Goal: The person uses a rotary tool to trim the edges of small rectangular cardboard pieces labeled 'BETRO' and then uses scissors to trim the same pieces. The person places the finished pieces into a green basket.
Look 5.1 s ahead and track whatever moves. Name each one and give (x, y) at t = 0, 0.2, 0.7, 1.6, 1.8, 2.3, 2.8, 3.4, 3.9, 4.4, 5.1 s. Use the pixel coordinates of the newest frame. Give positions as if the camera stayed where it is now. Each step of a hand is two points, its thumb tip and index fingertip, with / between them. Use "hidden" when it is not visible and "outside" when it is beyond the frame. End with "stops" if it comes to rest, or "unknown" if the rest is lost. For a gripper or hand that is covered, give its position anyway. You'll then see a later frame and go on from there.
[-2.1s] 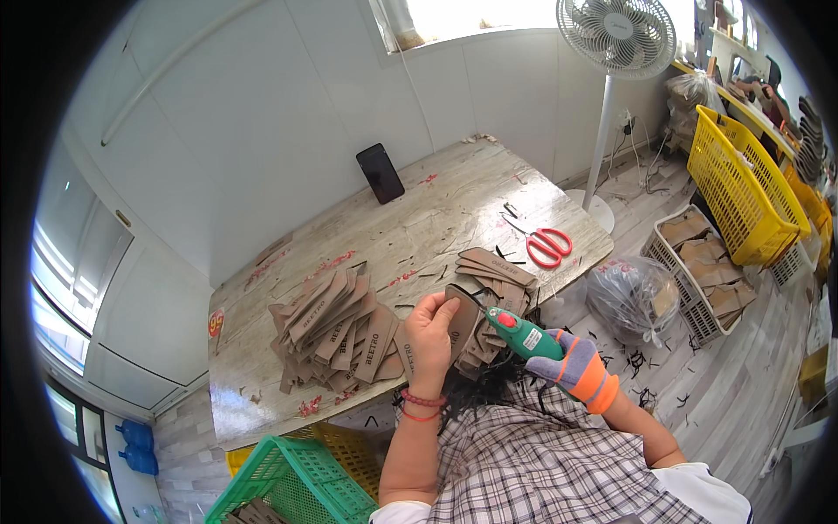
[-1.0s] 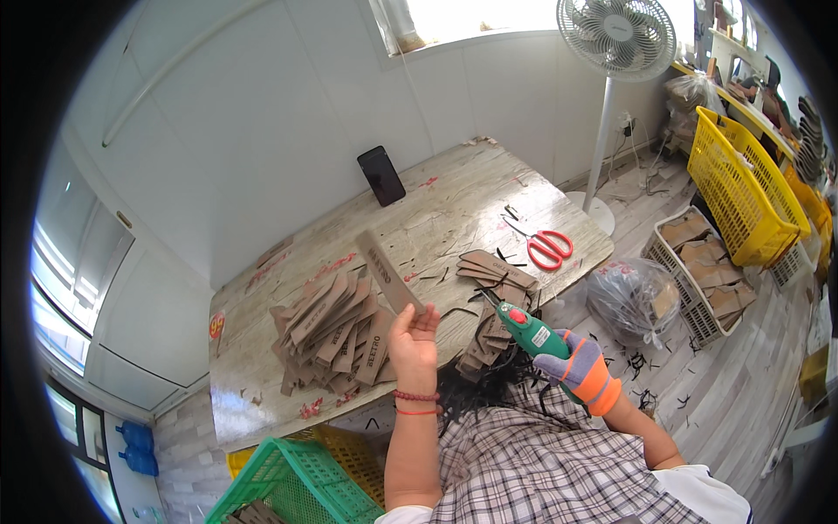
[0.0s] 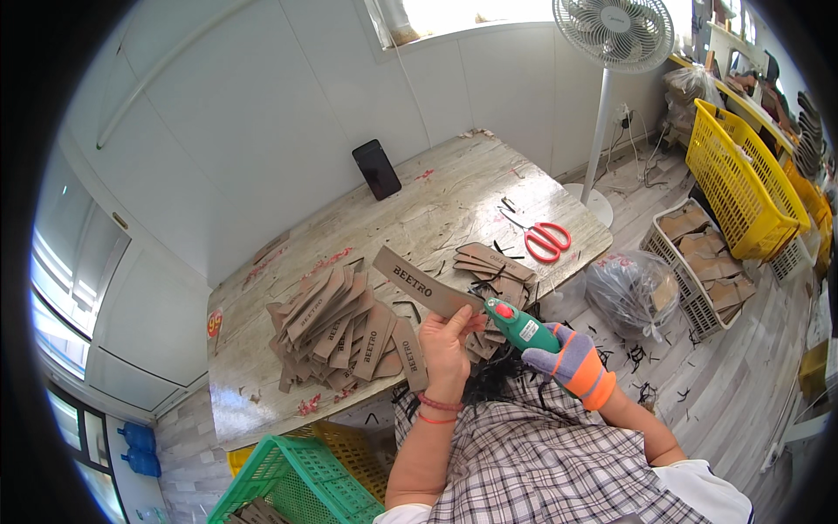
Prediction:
green electric trimming tool: (522, 329) (536, 324) (565, 325) (535, 322) (530, 327) (535, 321) (531, 328) (530, 323) (540, 316) (541, 329) (536, 329)
brown BEETRO strip: (424, 284) (372, 284) (309, 314) stops
brown BEETRO strip: (496, 261) (496, 261) (497, 259) (479, 287) (479, 303) (491, 318) (468, 307) (477, 314) (441, 284) (438, 287) (447, 301)
left hand: (463, 307)/(463, 303) (401, 289)/(400, 284) (481, 257)/(454, 250) (443, 266)/(434, 264) (445, 279)/(438, 278) (461, 291)/(456, 289) (454, 284)/(449, 273) (472, 295)/(472, 283) (412, 269)/(410, 271) (473, 303)/(477, 305) (481, 303)/(489, 308)
right hand: (525, 357)/(534, 337) (534, 350)/(542, 335) (562, 343)/(567, 334) (534, 347)/(544, 326) (528, 355)/(539, 332) (533, 351)/(542, 330) (532, 357)/(539, 334) (532, 353)/(539, 329) (541, 344)/(547, 326) (541, 355)/(550, 337) (535, 356)/(544, 337)

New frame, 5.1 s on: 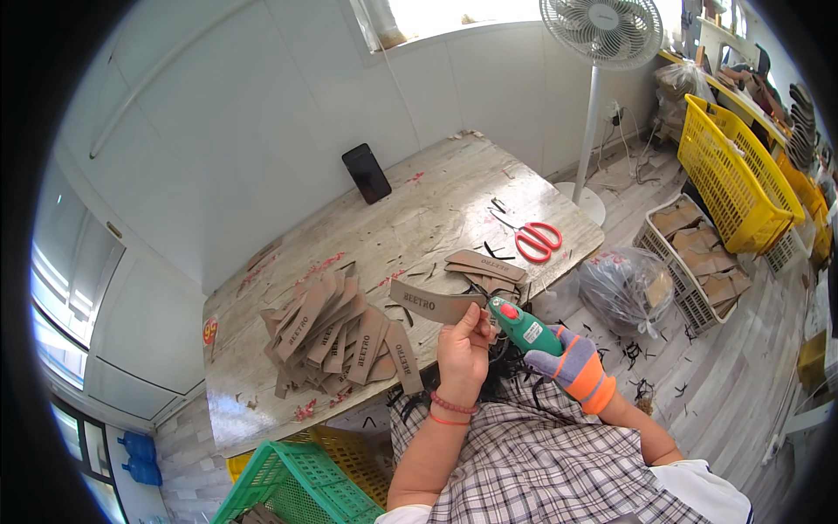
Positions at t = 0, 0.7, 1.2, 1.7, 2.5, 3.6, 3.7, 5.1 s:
green electric trimming tool: (526, 330) (533, 335) (534, 333) (532, 336) (537, 326) (518, 313) (515, 320) (518, 330)
brown BEETRO strip: (435, 305) (426, 280) (438, 280) (437, 280) (365, 288) (310, 301) stops
brown BEETRO strip: (487, 265) (487, 265) (487, 265) (487, 265) (487, 265) (450, 288) (444, 289) (452, 314)
left hand: (471, 306)/(479, 310) (470, 306)/(473, 311) (477, 312)/(482, 318) (473, 313)/(480, 321) (402, 293)/(412, 294) (414, 269)/(415, 270) (413, 277)/(412, 278) (443, 298)/(445, 296)
right hand: (526, 357)/(536, 338) (534, 364)/(543, 341) (536, 362)/(544, 337) (536, 364)/(542, 339) (539, 352)/(544, 335) (517, 344)/(530, 317) (513, 350)/(525, 323) (519, 361)/(528, 333)

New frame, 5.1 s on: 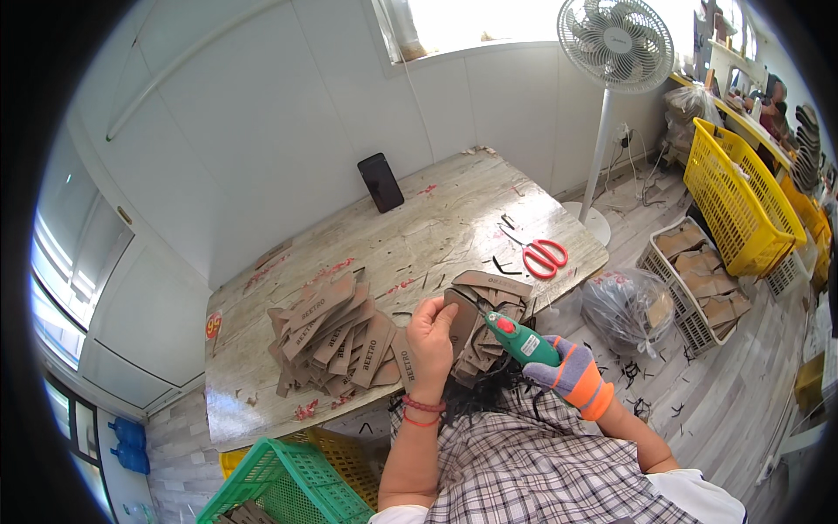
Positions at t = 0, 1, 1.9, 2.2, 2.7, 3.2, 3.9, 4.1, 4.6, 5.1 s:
green electric trimming tool: (522, 342) (531, 329) (527, 343) (530, 342) (529, 341) (548, 338) (550, 329) (522, 330) (517, 340) (526, 335)
brown BEETRO strip: (460, 324) (429, 301) (431, 308) (431, 304) (431, 293) (313, 317) stops
brown BEETRO strip: (494, 282) (494, 282) (494, 282) (494, 282) (494, 282) (494, 283) (472, 275) (445, 297) (465, 316) (484, 334)
left hand: (452, 307)/(454, 306) (424, 288)/(421, 290) (466, 318)/(466, 313) (468, 318)/(468, 313) (460, 318)/(459, 313) (461, 278)/(445, 289) (453, 258)/(449, 259) (424, 277)/(424, 276) (439, 302)/(438, 304) (465, 313)/(464, 312)
right hand: (523, 371)/(532, 345) (533, 356)/(537, 339) (526, 371)/(537, 352) (528, 369)/(538, 349) (532, 368)/(539, 346) (546, 360)/(554, 348) (548, 353)/(554, 340) (522, 356)/(533, 336) (518, 368)/(528, 345) (524, 364)/(532, 342)

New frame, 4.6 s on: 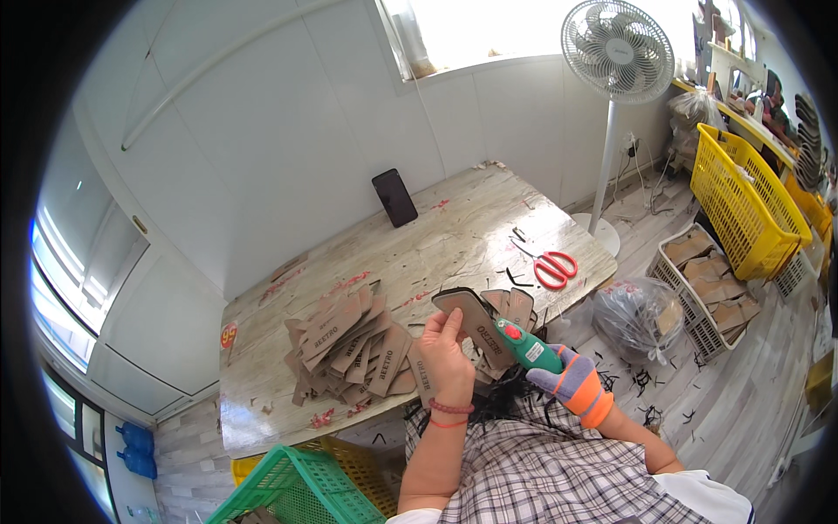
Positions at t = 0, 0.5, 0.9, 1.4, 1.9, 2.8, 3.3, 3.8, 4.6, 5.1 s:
green electric trimming tool: (529, 348) (537, 344) (535, 348) (532, 348) (537, 347) (564, 345) (576, 344) (533, 347) (539, 339) (540, 345)
brown BEETRO strip: (479, 326) (497, 344) (479, 338) (480, 339) (477, 342) (330, 315) (332, 322) stops
brown BEETRO strip: hidden hidden hidden hidden hidden (515, 322) (519, 313) (474, 325) (502, 336) (484, 329)
left hand: (454, 313)/(453, 315) (479, 323)/(478, 322) (468, 320)/(472, 315) (475, 328)/(477, 323) (475, 332)/(474, 328) (361, 288)/(350, 279) (513, 309)/(501, 309) (454, 307)/(453, 305) (485, 316)/(485, 318) (471, 319)/(475, 315)
right hand: (530, 375)/(540, 354) (536, 371)/(544, 350) (536, 375)/(544, 356) (533, 376)/(540, 351) (540, 377)/(545, 351) (563, 368)/(567, 352) (573, 365)/(578, 358) (530, 372)/(543, 355) (538, 364)/(545, 350) (540, 371)/(546, 353)

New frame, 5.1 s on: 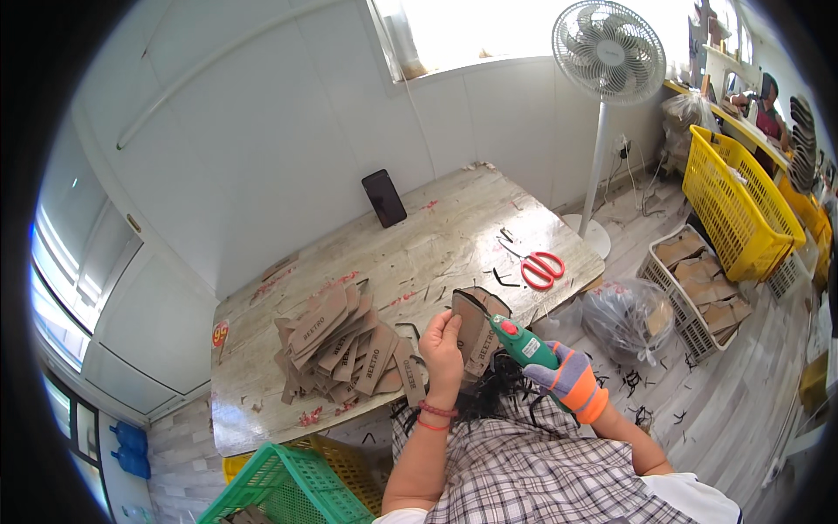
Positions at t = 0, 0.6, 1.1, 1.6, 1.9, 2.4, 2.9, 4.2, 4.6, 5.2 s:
green electric trimming tool: (525, 345) (524, 342) (529, 347) (524, 351) (528, 350) (556, 347) (527, 349) (531, 348) stops
brown BEETRO strip: (469, 327) (477, 337) (462, 335) (431, 329) (392, 322) (384, 364) stops
brown BEETRO strip: hidden hidden (486, 335) (486, 335) (486, 335) (493, 318) (474, 323) (475, 330) (485, 339) (466, 337)
left hand: (456, 318)/(461, 314) (467, 328)/(467, 328) (457, 327)/(455, 324) (453, 327)/(446, 324) (410, 319)/(405, 316) (495, 316)/(483, 316) (455, 306)/(452, 304) (466, 316)/(469, 310) (479, 329)/(483, 325) (469, 325)/(468, 323)
right hand: (524, 370)/(531, 352) (524, 370)/(531, 348) (531, 375)/(535, 351) (526, 379)/(531, 352) (529, 377)/(534, 353) (553, 368)/(560, 357) (524, 372)/(535, 357) (531, 372)/(537, 357) stops

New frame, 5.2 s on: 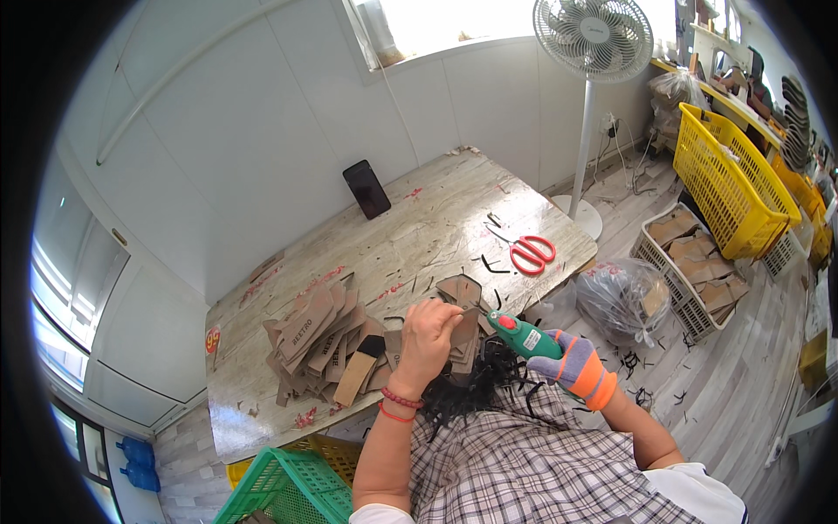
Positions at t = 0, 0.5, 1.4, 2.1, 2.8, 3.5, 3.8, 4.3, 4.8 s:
brown BEETRO strip: (454, 331) (415, 336) (365, 358) stops
brown BEETRO strip: hidden (467, 319) (452, 308) (480, 319) (466, 317) (474, 326) (463, 315) (468, 292) (434, 306)
left hand: (458, 318)/(456, 315) (436, 323)/(434, 321) (436, 288)/(435, 287) (459, 301)/(456, 303) (458, 302)/(459, 296) (471, 314)/(473, 312) (459, 303)/(457, 303) (458, 321)/(458, 318) (463, 318)/(458, 312)

